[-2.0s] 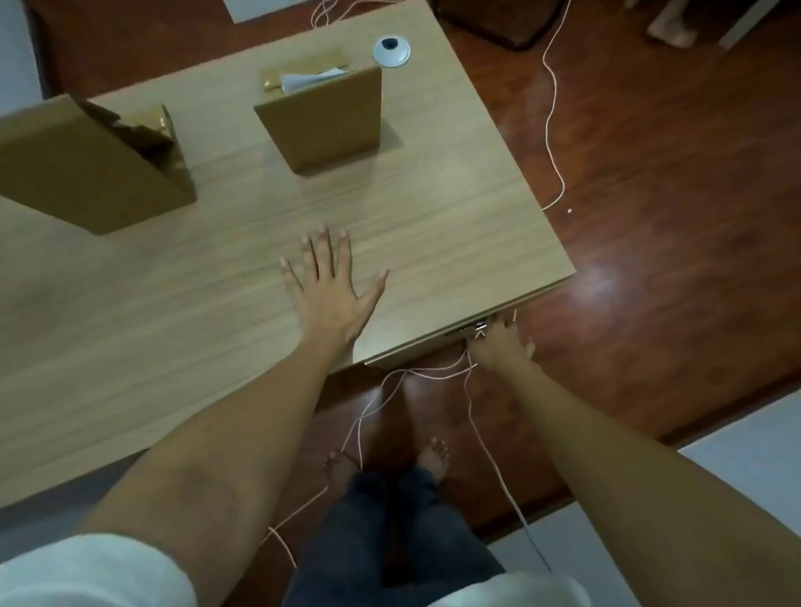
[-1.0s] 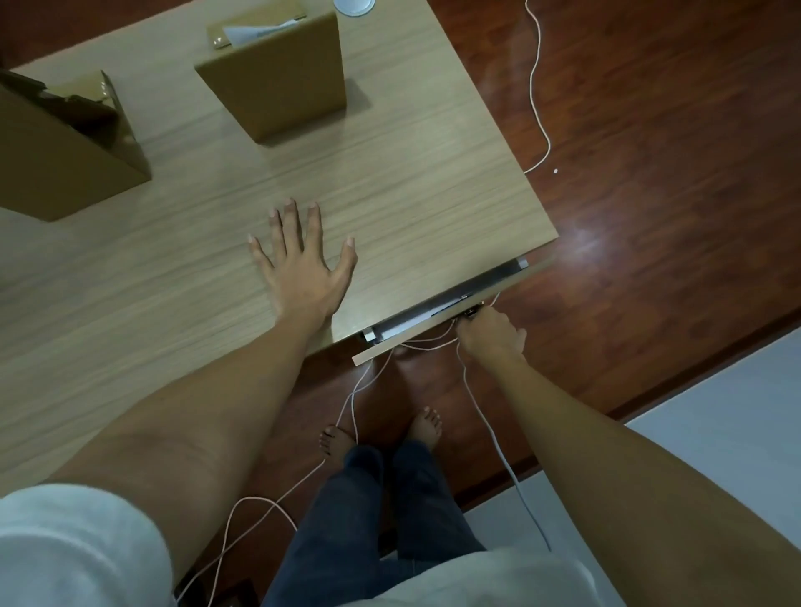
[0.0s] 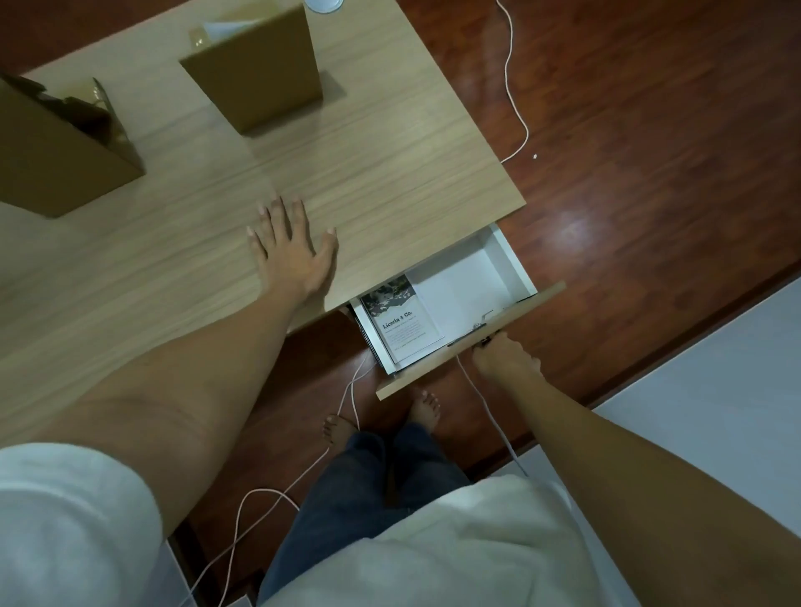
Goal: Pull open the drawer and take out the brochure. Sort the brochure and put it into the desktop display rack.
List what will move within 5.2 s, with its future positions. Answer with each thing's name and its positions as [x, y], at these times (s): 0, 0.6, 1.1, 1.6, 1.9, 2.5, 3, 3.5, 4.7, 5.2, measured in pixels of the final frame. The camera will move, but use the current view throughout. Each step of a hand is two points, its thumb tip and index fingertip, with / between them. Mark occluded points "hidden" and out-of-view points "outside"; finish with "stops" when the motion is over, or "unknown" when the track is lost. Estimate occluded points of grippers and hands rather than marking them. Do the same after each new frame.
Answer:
wooden drawer with white interior: [456, 309] [465, 290] stops
stack of assorted brochures: [400, 320] [400, 320] [403, 320] [407, 323] [407, 322] [416, 313] [421, 336] [446, 325] [618, 137] [648, 27]
left hand: [328, 228]/[292, 200] [378, 311]/[370, 308] [399, 318]/[391, 320] [390, 320]/[391, 320] [385, 319]/[384, 318] [389, 303]/[391, 314] [396, 335]/[401, 340] [412, 315]/[422, 320] [611, 112]/[611, 122] outside/[649, 3]
right hand: [481, 345]/[496, 344] [485, 317]/[486, 331] [424, 304]/[435, 297] [415, 306]/[425, 299] [407, 304]/[426, 294] [421, 300]/[425, 305] [431, 327]/[424, 336] [471, 307]/[463, 311] [669, 103]/[660, 113] outside

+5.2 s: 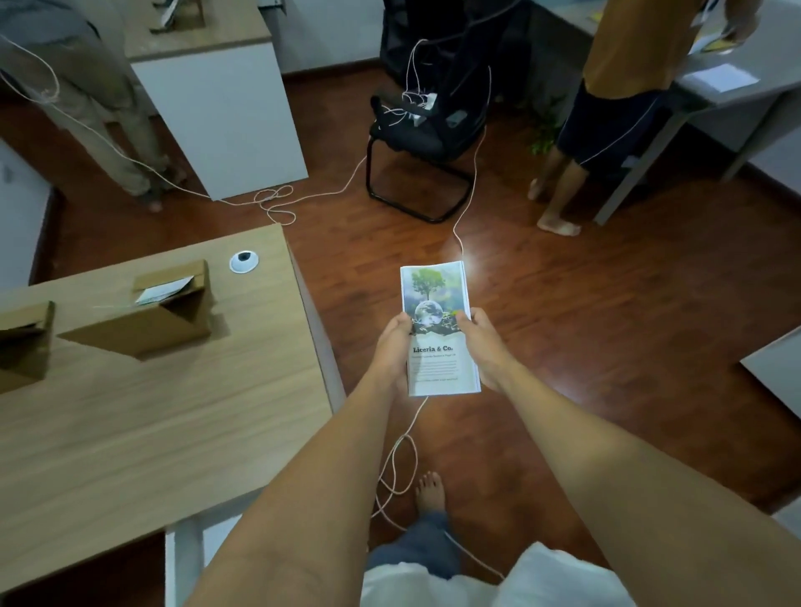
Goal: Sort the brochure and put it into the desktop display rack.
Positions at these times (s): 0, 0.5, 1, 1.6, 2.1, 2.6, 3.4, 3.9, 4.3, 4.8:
stack of assorted brochures: [439, 329] [438, 240] [429, 166] [370, 114] [301, 90] [236, 69] [93, 121] [57, 179] [84, 206] [119, 240]
left hand: [409, 317]/[425, 321] [411, 229]/[422, 238] [408, 162]/[412, 169] [352, 113]/[359, 115] [284, 88]/[289, 95] [224, 70]/[227, 77] [84, 121]/[89, 132] [56, 177]/[56, 191] [100, 209]/[92, 216] [140, 246]/[134, 247]
right hand: [457, 314]/[453, 321] [451, 225]/[448, 231] [437, 150]/[435, 157] [370, 100]/[370, 106] [300, 76]/[301, 82] [230, 56]/[232, 61] [75, 111]/[83, 114] [28, 174]/[42, 180] [68, 196]/[60, 212] [103, 230]/[83, 249]

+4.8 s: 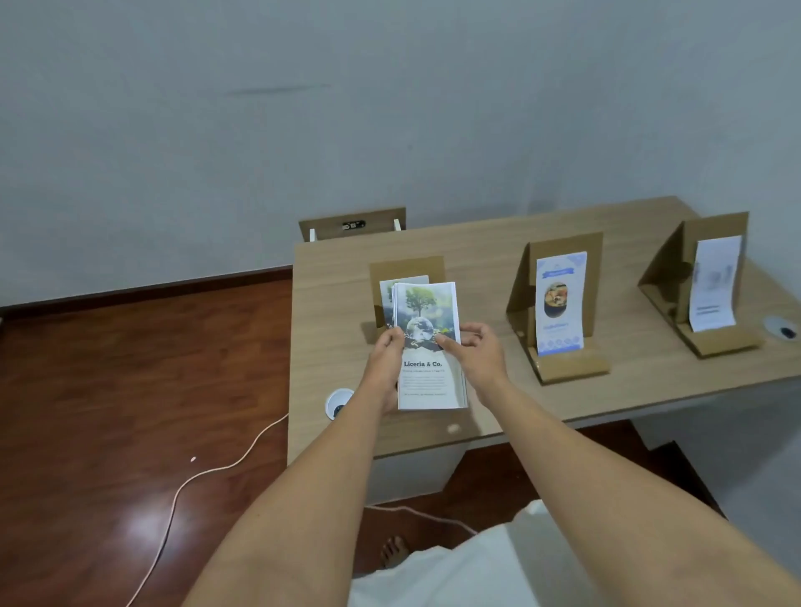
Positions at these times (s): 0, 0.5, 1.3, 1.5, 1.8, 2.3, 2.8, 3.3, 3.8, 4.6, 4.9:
stack of assorted brochures: [429, 345] [435, 340] [424, 332] [425, 332] [423, 339] [422, 342] [422, 344] [407, 338] [395, 342] [356, 329] [343, 335]
left hand: [402, 331]/[412, 337] [407, 328]/[417, 332] [385, 321]/[399, 323] [385, 319]/[398, 320] [393, 319]/[406, 324] [397, 328]/[400, 331] [397, 333]/[400, 330] [377, 325]/[379, 324] [372, 331]/[372, 328] [342, 316]/[340, 313] [320, 323]/[318, 323]
right hand: [437, 340]/[457, 331] [450, 331]/[461, 334] [441, 318]/[439, 318] [438, 319]/[434, 316] [431, 327]/[426, 318] [431, 332]/[423, 324] [425, 337]/[426, 321] [419, 333]/[433, 325] [419, 321]/[418, 327] [431, 296]/[430, 307] [429, 296]/[429, 306]

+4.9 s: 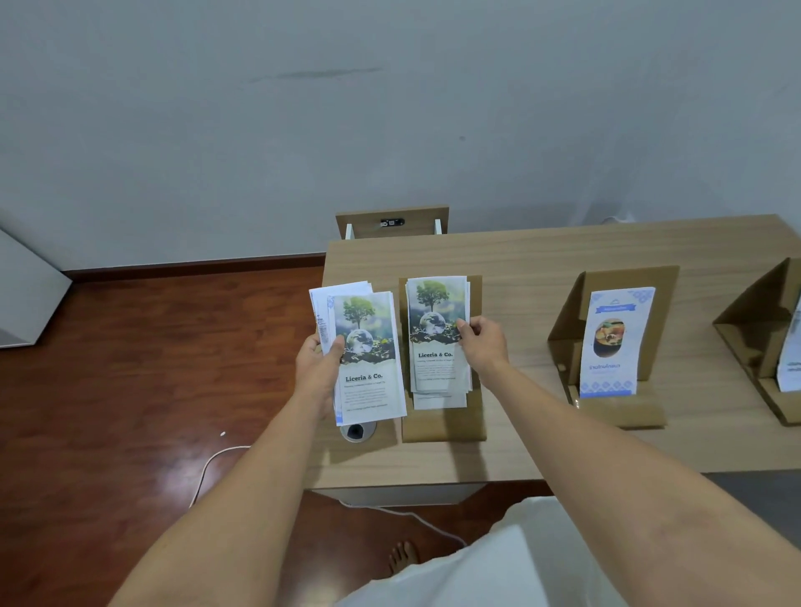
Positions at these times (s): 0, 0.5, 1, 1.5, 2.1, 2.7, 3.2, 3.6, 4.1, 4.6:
stack of assorted brochures: [363, 354] [354, 363] [364, 366] [376, 366] [360, 385] [303, 386] [285, 401] [289, 403] [317, 396] [412, 392]
green tree brochure bunch: [439, 335] [440, 350] stops
green tree brochure bunch: hidden hidden hidden hidden hidden [373, 374] [363, 383] [358, 394] [352, 395] [345, 396]
left hand: [340, 339]/[338, 340] [333, 348]/[331, 350] [344, 350]/[342, 350] [356, 351]/[355, 349] [339, 368]/[342, 361] [282, 369]/[286, 367] [259, 387]/[263, 385] [263, 390]/[268, 387] [297, 378]/[301, 373] [382, 368]/[391, 363]
right hand: [460, 321]/[459, 332] [460, 333]/[459, 345] [456, 338]/[463, 348] [461, 334]/[471, 337] [385, 372]/[394, 376] [392, 363]/[381, 363] [384, 375]/[377, 360] [376, 388]/[384, 369] [343, 367]/[344, 378] [433, 379]/[433, 372]

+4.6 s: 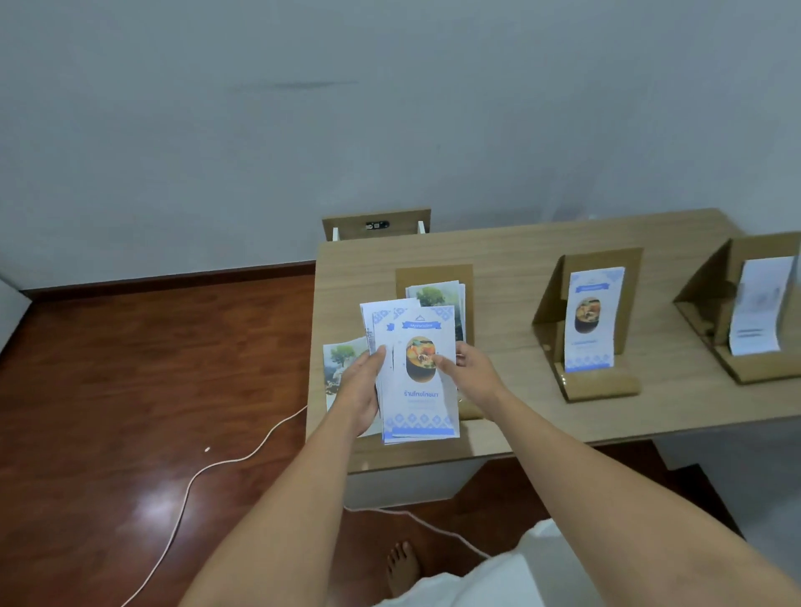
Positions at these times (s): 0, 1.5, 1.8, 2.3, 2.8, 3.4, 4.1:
stack of assorted brochures: [416, 372] [591, 363] [555, 346] [543, 344] [524, 356] [526, 356] [544, 352]
blue food brochure bunch: hidden hidden [568, 357] [573, 320] [569, 318] [566, 323] [582, 315]
left hand: [386, 350]/[393, 348] [557, 336]/[563, 342] [540, 323]/[549, 330] [514, 324]/[520, 326] [494, 336]/[502, 337] [498, 334]/[505, 335] [513, 329]/[521, 332]
right hand: [436, 357]/[434, 351] [610, 346]/[607, 344] [615, 333]/[609, 333] [622, 298]/[612, 301] [616, 298]/[612, 301] [611, 307]/[609, 312] [620, 289]/[621, 305]

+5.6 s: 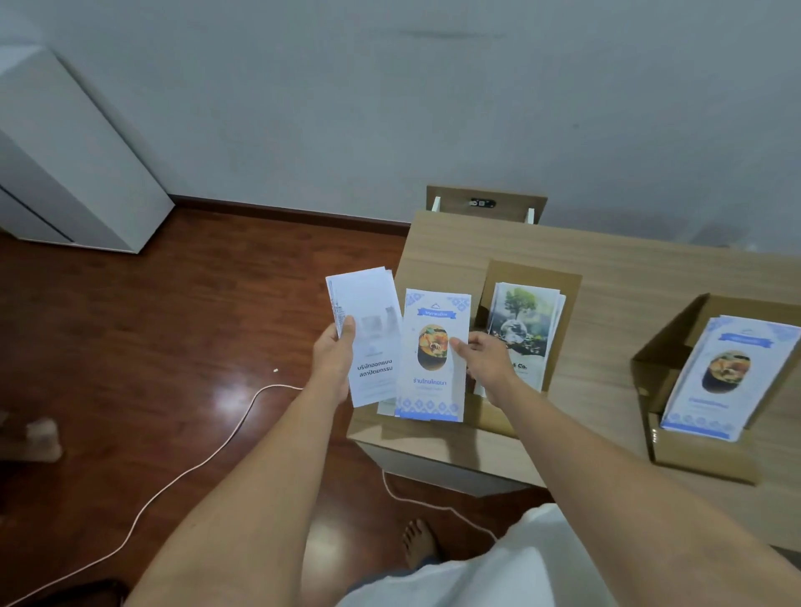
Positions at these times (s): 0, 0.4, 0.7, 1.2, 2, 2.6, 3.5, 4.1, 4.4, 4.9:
stack of assorted brochures: [368, 335] [346, 338] [349, 348] [354, 351] [422, 352] [626, 431] outside outside outside outside
left hand: [353, 321]/[363, 325] [328, 322]/[338, 324] [332, 331]/[341, 334] [336, 335]/[344, 340] [408, 333]/[414, 335] [592, 398]/[599, 399] [784, 421]/[779, 417] outside outside outside
right hand: [453, 340]/[453, 347] [444, 330]/[446, 338] [443, 340]/[446, 345] [433, 353]/[451, 347] [436, 346]/[443, 345] [663, 424]/[660, 424] outside outside outside outside

